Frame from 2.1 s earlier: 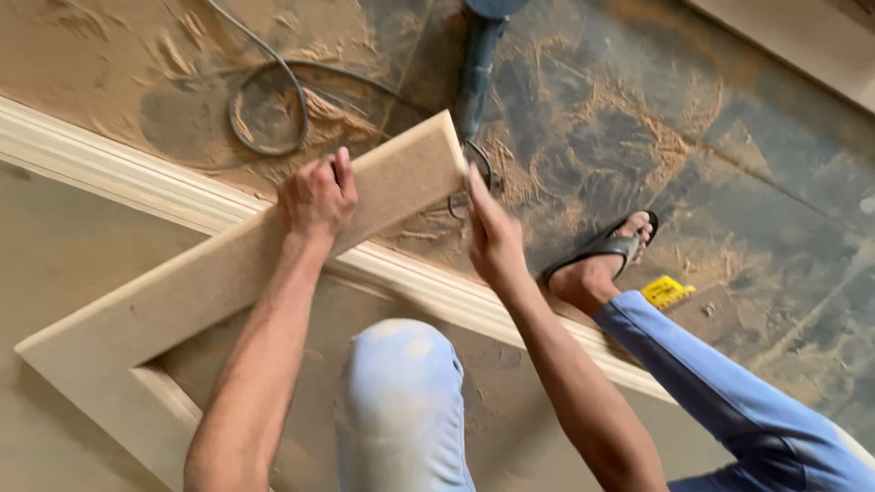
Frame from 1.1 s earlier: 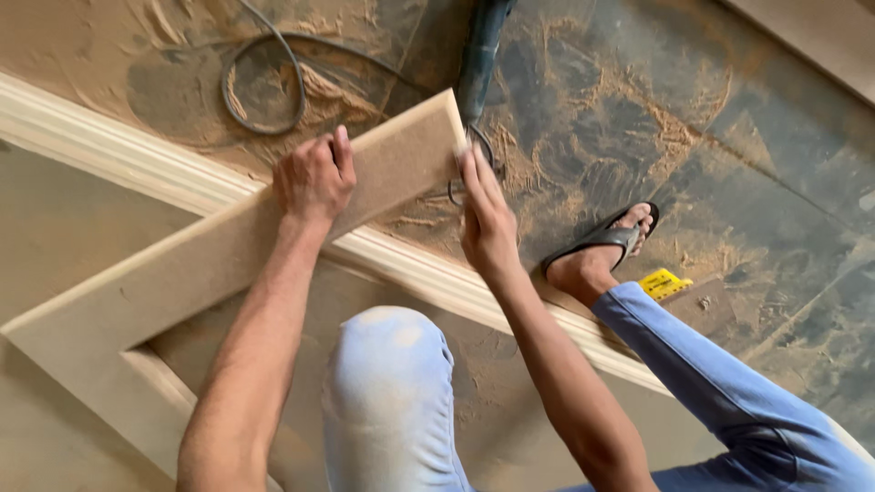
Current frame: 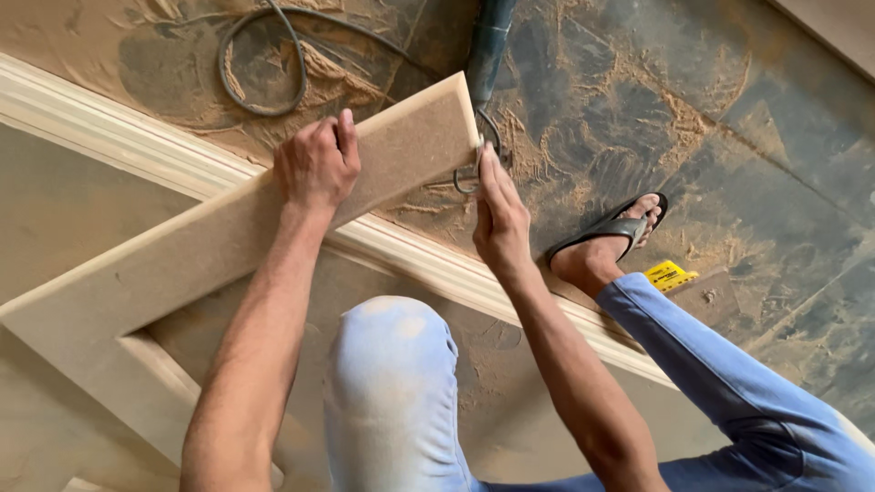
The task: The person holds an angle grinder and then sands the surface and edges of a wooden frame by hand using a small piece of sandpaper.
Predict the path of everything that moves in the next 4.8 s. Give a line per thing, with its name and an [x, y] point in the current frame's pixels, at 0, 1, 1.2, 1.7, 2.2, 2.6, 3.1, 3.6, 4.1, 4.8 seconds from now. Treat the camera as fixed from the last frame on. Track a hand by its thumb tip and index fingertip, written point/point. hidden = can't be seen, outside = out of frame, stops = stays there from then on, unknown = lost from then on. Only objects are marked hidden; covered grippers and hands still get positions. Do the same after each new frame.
L-shaped wooden frame: [194, 250] [192, 252] [194, 248] [190, 242] [181, 244] [178, 242] [181, 237] [175, 238] [161, 273] [325, 161]
small folded piece of sandpaper: [483, 150] [470, 141] [455, 89] [471, 135] [463, 72] [460, 84] [464, 109] [472, 138] [431, 99] [398, 145]
left hand: [348, 115]/[341, 144] [346, 117]/[342, 149] [351, 118]/[344, 148] [351, 111]/[346, 143] [347, 111]/[341, 140] [345, 112]/[337, 137] [344, 105]/[336, 134] [339, 106]/[333, 129] [320, 142]/[316, 156] [271, 125]/[269, 148]
right hand: [480, 177]/[481, 136] [467, 172]/[467, 125] [466, 156]/[461, 103] [470, 162]/[470, 112] [474, 130]/[477, 79] [468, 142]/[470, 88] [466, 165]/[460, 113] [477, 182]/[477, 137] [448, 178]/[439, 113] [402, 200]/[400, 151]

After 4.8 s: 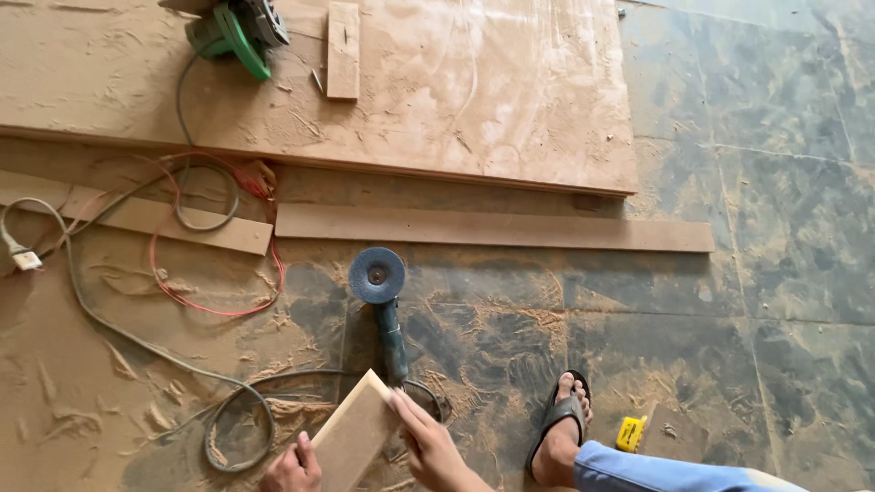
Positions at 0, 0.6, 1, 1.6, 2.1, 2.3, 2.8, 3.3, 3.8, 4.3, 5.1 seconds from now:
L-shaped wooden frame: [349, 440] outside outside outside outside outside outside outside outside outside outside
small folded piece of sandpaper: [392, 399] [447, 362] [452, 375] [404, 345] [416, 361] [400, 335] [410, 345] [445, 368] [399, 349] [412, 369] [407, 347]
left hand: [305, 430]/[305, 450] [349, 366]/[348, 385] [346, 389]/[347, 413] [348, 387]/[348, 406] [343, 383]/[342, 406] [341, 382]/[341, 404] stops
right hand: [408, 436]/[394, 402] [458, 388]/[444, 361] [462, 393]/[461, 365] [420, 371]/[413, 344] [422, 371]/[410, 343] [419, 366]/[407, 339] [419, 371]/[408, 344] [458, 385]/[447, 363] [417, 378]/[397, 350] stops

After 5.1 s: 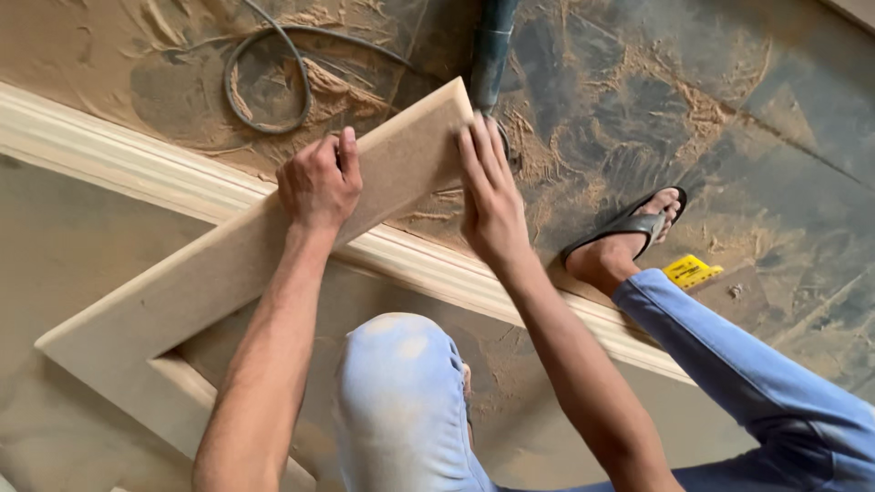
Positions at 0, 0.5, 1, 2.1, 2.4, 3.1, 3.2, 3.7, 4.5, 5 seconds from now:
L-shaped wooden frame: [215, 269] [216, 287] [215, 289] [208, 286] [207, 289] [227, 264] [236, 237] [200, 165] [137, 120] [159, 95]
small folded piece of sandpaper: [469, 128] [492, 167] [454, 121] [448, 96] [453, 97] [550, 200] [564, 205] [491, 151] outside outside
left hand: [351, 136]/[343, 163] [345, 139]/[341, 162] [348, 143]/[344, 169] [346, 142]/[341, 170] [348, 136]/[342, 163] [202, 229]/[181, 214] [166, 280]/[134, 274] [173, 324]/[123, 339] [227, 266]/[186, 292] [208, 244]/[154, 267]
right hand: [473, 180]/[460, 135] [498, 199]/[499, 160] [470, 171]/[458, 130] [467, 162]/[460, 115] [469, 143]/[462, 95] [570, 208]/[554, 187] [582, 210]/[566, 191] [491, 160]/[492, 151] outside outside

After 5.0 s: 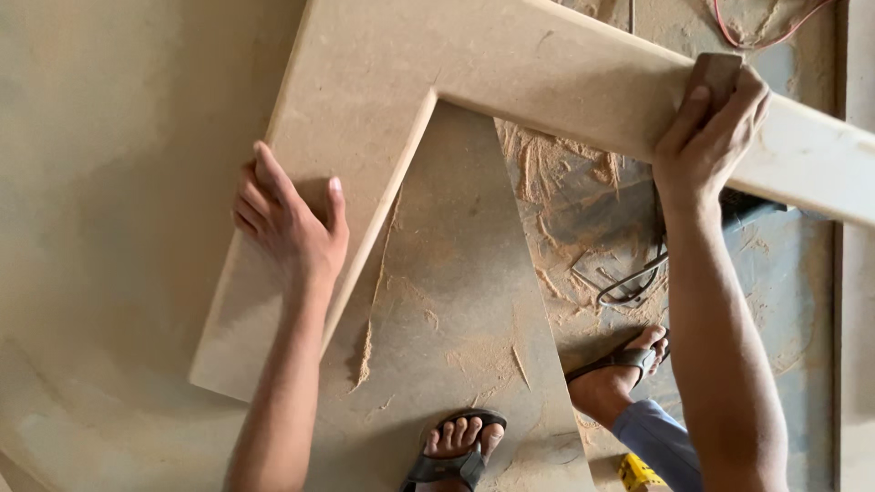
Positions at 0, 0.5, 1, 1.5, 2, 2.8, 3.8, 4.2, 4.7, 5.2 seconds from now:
L-shaped wooden frame: [513, 57] [544, 61] [511, 75] [287, 168] [225, 197] [296, 261] [243, 279] [237, 284] [284, 332] [292, 305]
small folded piece of sandpaper: [715, 79] [840, 172] [787, 151] [568, 104] [444, 395] [523, 380] [507, 385] [516, 385] [579, 409] [526, 342]
left hand: [334, 181]/[256, 146] [332, 170]/[258, 125] [307, 246]/[244, 220] [304, 411]/[228, 396] [348, 381]/[266, 381] [412, 307]/[390, 274] [300, 316]/[260, 293] [273, 332]/[213, 318] [360, 417]/[322, 401] [359, 298]/[355, 280]
right hand: [714, 99]/[727, 79] [805, 180]/[831, 171] [791, 153]/[799, 137] [575, 108]/[572, 108] [451, 399]/[448, 388] [533, 393]/[529, 365] [514, 381]/[514, 357] [525, 388]/[524, 362] [574, 395]/[586, 376] [534, 334]/[545, 314]

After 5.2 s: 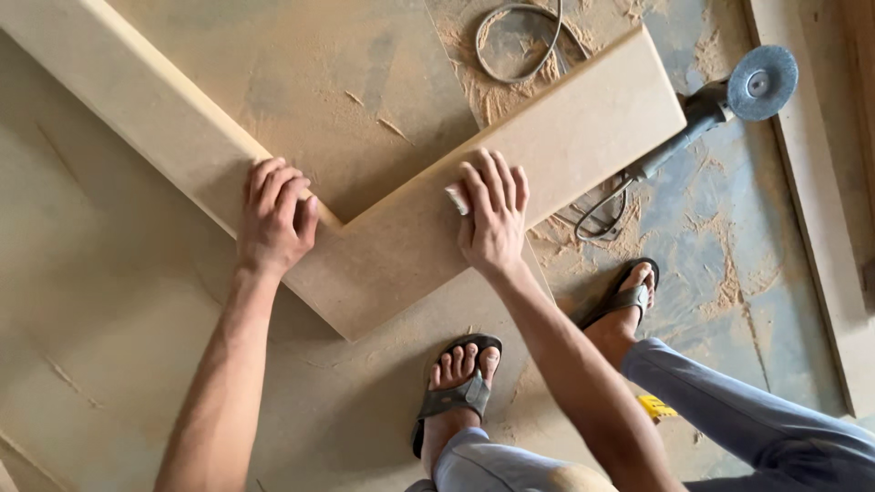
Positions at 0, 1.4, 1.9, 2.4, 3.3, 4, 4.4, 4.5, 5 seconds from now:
L-shaped wooden frame: [246, 191] [376, 252] [362, 312] [364, 279] [357, 263] [345, 237] [347, 238] [347, 235] [337, 246]
small folded piece of sandpaper: [459, 200] [455, 30] [573, 125] [559, 176] [474, 62] [516, 120] [491, 98] [490, 68] [529, 150]
left hand: [309, 194]/[303, 182] [433, 230]/[384, 199] [429, 125]/[401, 80] [422, 117]/[399, 63] [417, 94]/[385, 56] [414, 97]/[389, 57] [419, 95]/[393, 54] [418, 94]/[392, 53] [407, 88]/[379, 44]
right hand: [465, 193]/[465, 164] [481, 52]/[472, 20] [580, 121]/[567, 115] [555, 181]/[556, 151] [454, 112]/[488, 52] [473, 154]/[509, 105] [478, 126]/[504, 96] [484, 129]/[512, 84] [510, 165]/[526, 109]

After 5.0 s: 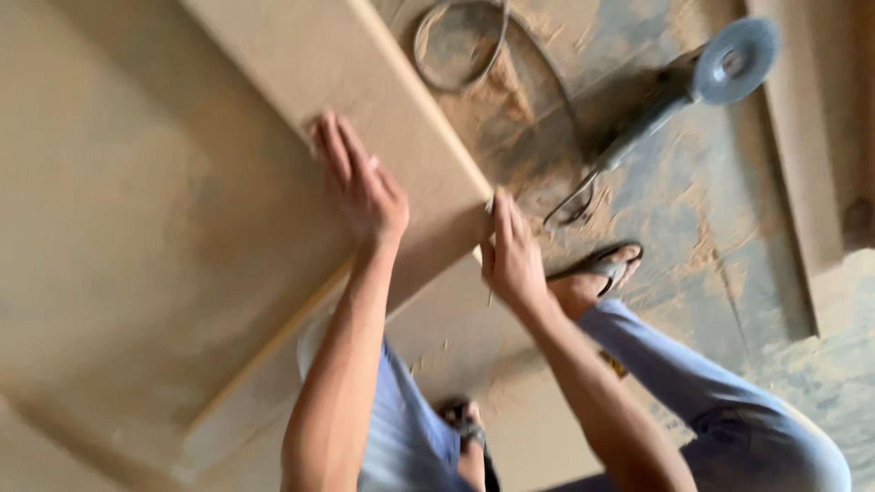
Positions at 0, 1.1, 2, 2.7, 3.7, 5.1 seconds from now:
L-shaped wooden frame: [314, 325] [316, 314] [305, 322] [305, 323] [326, 289] [324, 294]
small folded piece of sandpaper: [491, 208] [494, 195] [486, 214] [494, 209] [479, 170] [483, 177]
left hand: [368, 156]/[334, 117] [367, 145]/[338, 103] [364, 147]/[334, 105] [363, 146]/[329, 102] [436, 203]/[408, 162] [429, 204]/[398, 165]
right hand: [473, 219]/[487, 170] [445, 223]/[481, 174] [458, 235]/[490, 189] [481, 219]/[492, 176] [461, 213]/[495, 169] [485, 213]/[493, 172]

